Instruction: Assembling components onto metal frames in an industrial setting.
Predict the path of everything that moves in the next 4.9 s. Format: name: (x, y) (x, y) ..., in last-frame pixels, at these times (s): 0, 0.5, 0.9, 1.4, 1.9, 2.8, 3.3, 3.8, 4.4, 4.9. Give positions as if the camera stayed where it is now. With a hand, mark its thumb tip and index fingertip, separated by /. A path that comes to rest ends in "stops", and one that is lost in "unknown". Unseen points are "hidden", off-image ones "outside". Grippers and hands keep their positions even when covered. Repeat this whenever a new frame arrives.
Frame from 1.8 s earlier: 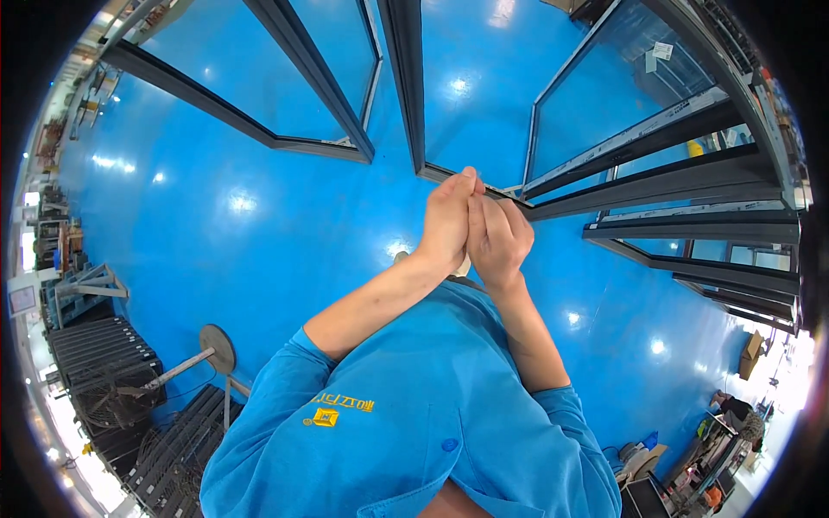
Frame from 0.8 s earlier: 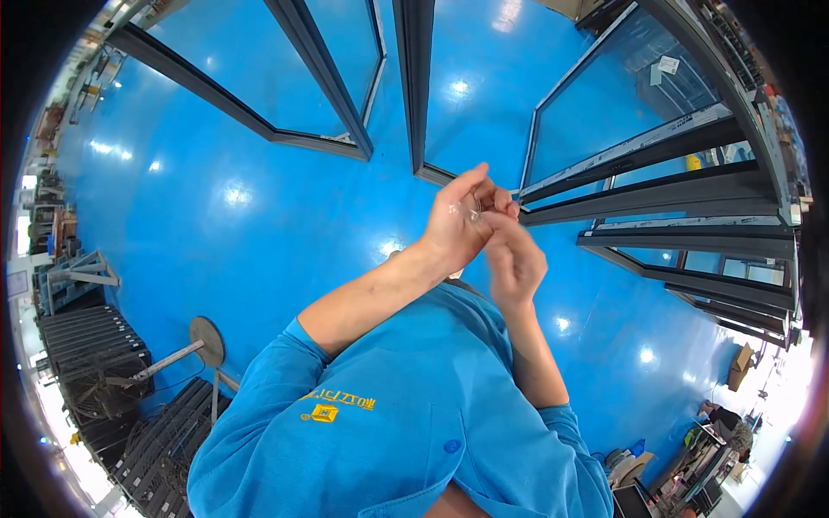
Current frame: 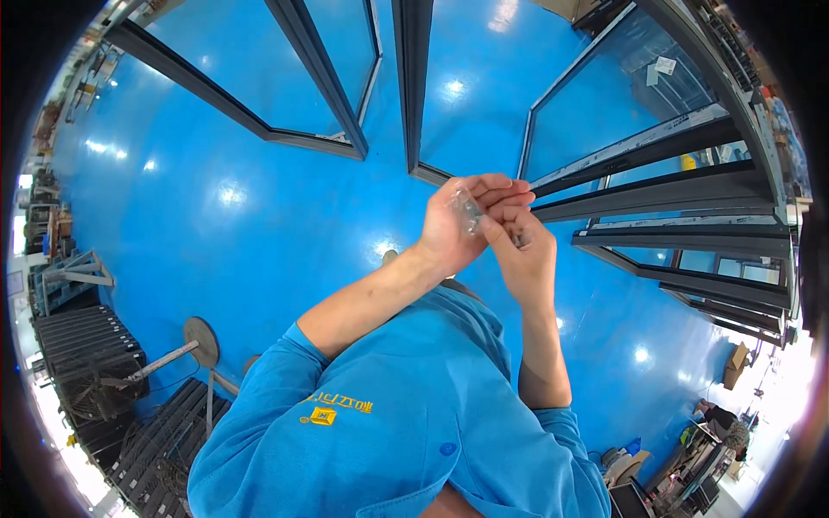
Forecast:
small clear plastic hardware bag: (468, 210) (475, 210) (474, 205) (463, 205) (461, 201) (474, 197) (480, 195) (472, 196) (450, 205) (490, 210)
left hand: (471, 181)/(508, 181) (478, 175)/(514, 178) (471, 172)/(507, 173) (458, 177)/(484, 176) (459, 184)/(482, 181) (465, 183)/(488, 180) (466, 182)/(493, 177) (457, 185)/(482, 178) (445, 182)/(475, 178) (419, 179)/(449, 171)
right hand: (486, 226)/(488, 221) (502, 215)/(505, 211) (504, 206)/(507, 201) (485, 208)/(489, 201) (479, 202)/(482, 197) (500, 193)/(490, 184) (513, 197)/(505, 191) (505, 199)/(507, 184) (461, 217)/(460, 214) (498, 174)/(487, 170)

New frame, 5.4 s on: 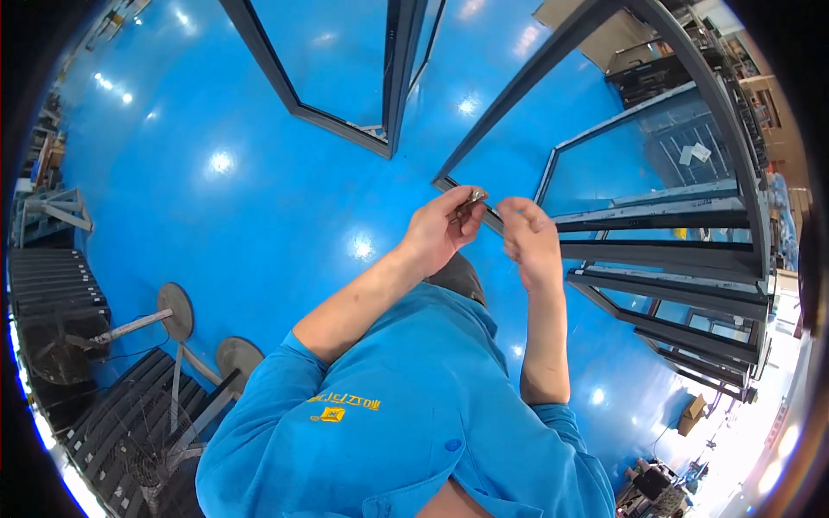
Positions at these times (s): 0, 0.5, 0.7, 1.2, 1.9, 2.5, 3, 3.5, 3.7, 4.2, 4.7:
small metal plate with holes: (474, 197) (380, 144) outside hidden outside outside outside outside outside outside hidden
small metal plate with holes: hidden hidden (331, 126) (288, 81) (275, 5) outside outside outside (297, 1) hidden hidden
bunch of small screws: hidden hidden hidden hidden hidden outside outside outside (288, 9) hidden hidden
left hand: (466, 192)/(482, 201) (362, 153)/(377, 149) (325, 124)/(338, 122) (280, 84)/(288, 84) (273, 5)/(275, 7) outside outside outside outside (298, 35)/(295, 37) (352, 120)/(343, 126)
right hand: (506, 212)/(498, 206) (396, 129)/(398, 133) outside unknown

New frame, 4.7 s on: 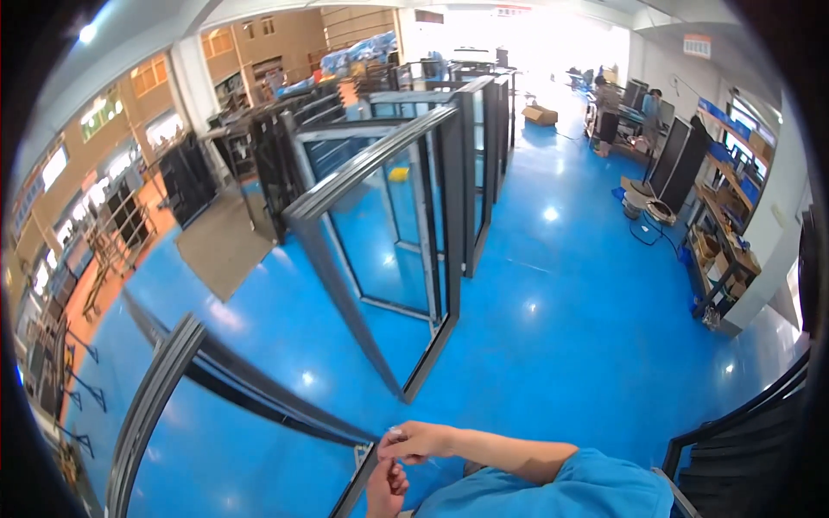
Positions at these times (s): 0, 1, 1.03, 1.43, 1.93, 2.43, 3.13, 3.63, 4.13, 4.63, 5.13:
small metal plate with holes: hidden (598, 247) (602, 245) (589, 206) (578, 179) (579, 164) (579, 150) hidden hidden hidden hidden
left hand: (387, 457)/(394, 463) (587, 252)/(588, 259) (592, 248)/(593, 254) (596, 206)/(596, 209) (557, 182)/(558, 183) (567, 157)/(569, 157) (554, 141)/(556, 141) (557, 116)/(559, 119) (541, 103)/(543, 105) (529, 101)/(530, 103) (514, 95)/(515, 96)
right hand: (385, 453)/(386, 458) (599, 250)/(600, 258) (604, 246)/(604, 254) (600, 207)/(600, 211) (582, 181)/(582, 188) (588, 184)/(589, 190) (580, 151)/(580, 155) (576, 147)/(580, 150) (579, 144)/(581, 145) (554, 124)/(556, 126) (545, 107)/(546, 108)

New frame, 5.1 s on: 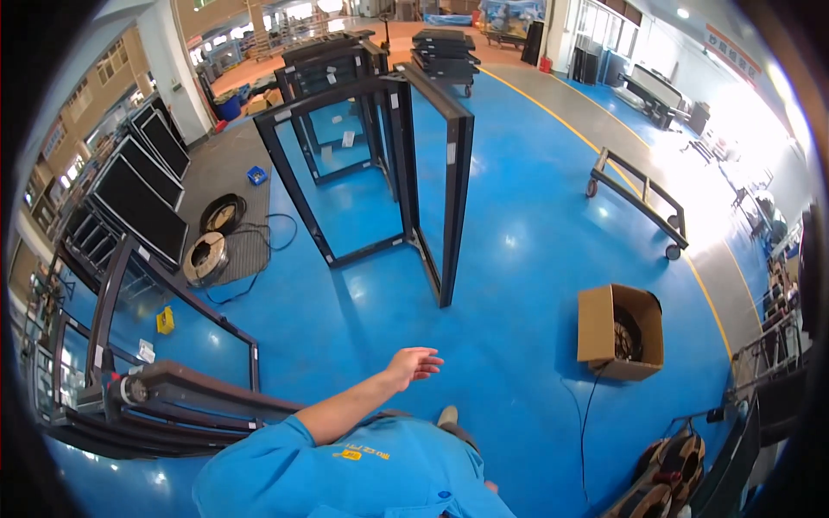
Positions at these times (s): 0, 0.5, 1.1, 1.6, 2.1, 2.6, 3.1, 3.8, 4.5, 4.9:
small metal plate with holes: hidden (511, 163) (442, 85) (427, 92) (424, 89) (424, 89) (424, 89) (424, 89) hidden hidden
left hand: (430, 351)/(438, 353) (414, 256)/(423, 269) (397, 197)/(403, 206) (398, 146)/(408, 155) (433, 102)/(428, 109) (434, 98)/(432, 99) (435, 95)/(432, 96) (385, 291)/(389, 295) (357, 260)/(360, 266) (310, 251)/(305, 256)
right hand: (508, 475)/(515, 470) (522, 169)/(518, 182) (445, 83)/(447, 88) (420, 93)/(422, 95) (441, 90)/(441, 99) (523, 283)/(526, 288) (494, 258)/(498, 263) (525, 301)/(533, 303) (431, 282)/(435, 288) (311, 249)/(310, 254)

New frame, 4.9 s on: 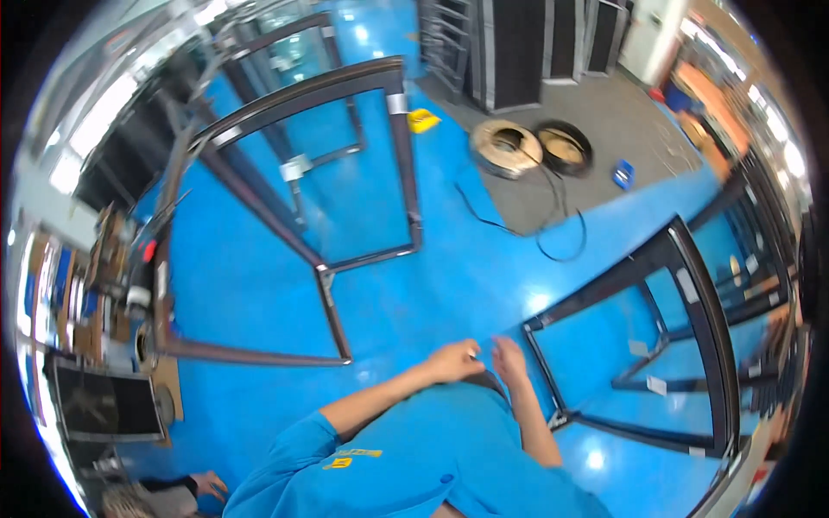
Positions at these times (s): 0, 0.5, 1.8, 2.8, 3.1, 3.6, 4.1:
left hand: (477, 367)/(476, 354) (485, 291)/(486, 286) (291, 453)/(286, 449) (169, 395)/(168, 392) (145, 350)/(144, 348) (139, 291)/(141, 286) (143, 310)/(144, 310)
right hand: (505, 341)/(498, 340) (492, 266)/(478, 276) (289, 432)/(287, 441) (176, 392)/(176, 394) (157, 338)/(155, 343) (165, 272)/(163, 276) (132, 247)/(131, 249)

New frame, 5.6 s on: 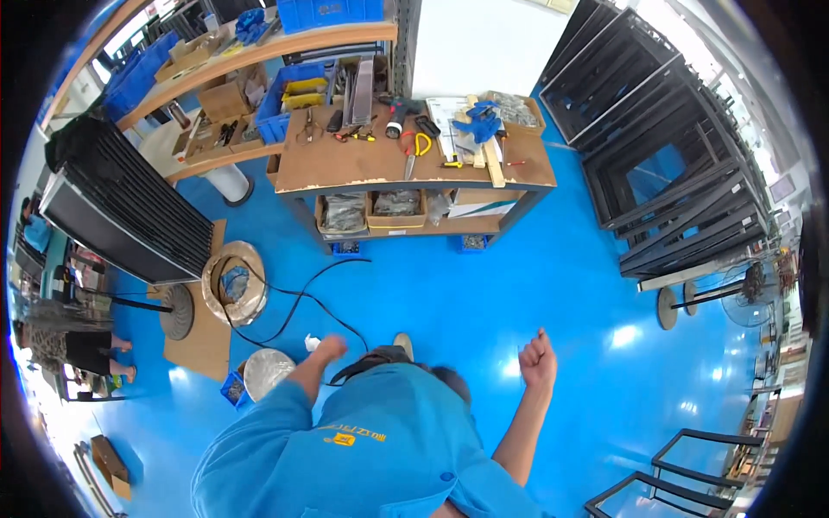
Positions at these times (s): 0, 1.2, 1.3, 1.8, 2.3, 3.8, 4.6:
small clear plastic hardware bag: hidden (513, 121) (524, 107) (417, 248) (373, 402) outside outside
left hand: (346, 343)/(341, 344) (407, 327)/(404, 332) (417, 297)/(414, 301) (387, 251)/(399, 237) (371, 404)/(370, 403) outside outside
right hand: (545, 338)/(540, 339) (517, 121)/(518, 124) (528, 109)/(528, 109) (414, 237)/(409, 243) (364, 401)/(371, 398) outside outside

